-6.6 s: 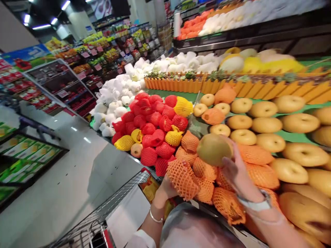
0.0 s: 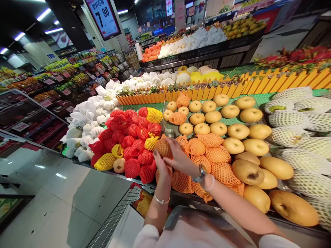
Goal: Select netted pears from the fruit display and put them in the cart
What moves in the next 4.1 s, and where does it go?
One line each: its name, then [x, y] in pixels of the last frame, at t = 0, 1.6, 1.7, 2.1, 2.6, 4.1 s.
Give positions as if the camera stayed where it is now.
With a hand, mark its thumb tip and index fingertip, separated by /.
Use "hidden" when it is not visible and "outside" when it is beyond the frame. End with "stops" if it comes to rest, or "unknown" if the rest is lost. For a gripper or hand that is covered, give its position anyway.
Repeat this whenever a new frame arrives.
yellow-brown pear: [164, 147] [173, 130] stops
orange foam net: [164, 147] [173, 130] stops
orange foam net: hidden hidden hidden [147, 198] [182, 173] [217, 180]
right hand: [164, 157]/[163, 139] [186, 155]/[181, 146] [189, 156]/[182, 146] [177, 188]/[171, 184] [197, 179]/[191, 173] [239, 180]/[235, 178]

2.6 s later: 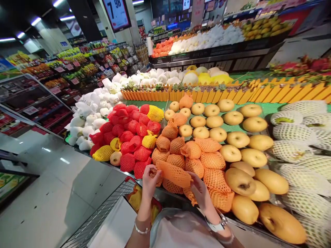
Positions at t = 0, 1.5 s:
orange foam net: [173, 174] [207, 185]
left hand: [160, 169]/[156, 171] [196, 185]/[191, 183]
right hand: [187, 182]/[182, 174] [228, 187]/[224, 186]

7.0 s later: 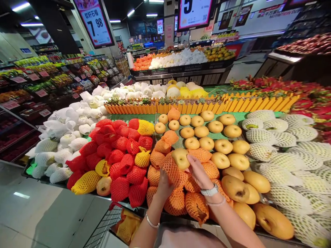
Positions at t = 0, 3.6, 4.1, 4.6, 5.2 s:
yellow pear: [180, 158] hidden hidden [180, 163] [186, 140]
orange foam net: [172, 170] hidden hidden [180, 163] [186, 140]

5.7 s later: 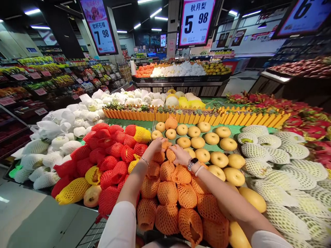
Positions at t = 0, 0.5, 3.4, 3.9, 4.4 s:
yellow pear: [165, 145] [168, 146] hidden [158, 145] [158, 145]
orange foam net: [165, 145] [168, 146] hidden [158, 145] [158, 145]
small orange foam net: hidden hidden hidden [130, 228] [138, 164]
right hand: [174, 163]/[169, 148] [170, 152]/[170, 150] unknown

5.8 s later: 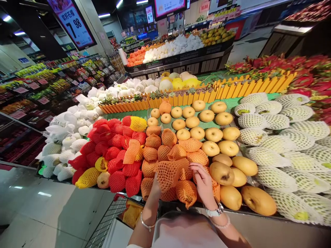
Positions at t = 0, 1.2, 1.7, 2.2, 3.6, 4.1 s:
orange foam net: [171, 174] [177, 178] [184, 191] hidden [209, 173] [209, 177]
left hand: [166, 174]/[171, 174] [169, 183]/[160, 168] [188, 204]/[185, 176] [188, 187]/[187, 170] [155, 122]/[152, 115] [158, 125]/[151, 119]
right hand: [194, 170]/[188, 170] [186, 181]/[184, 170] [180, 191]/[175, 186] unknown

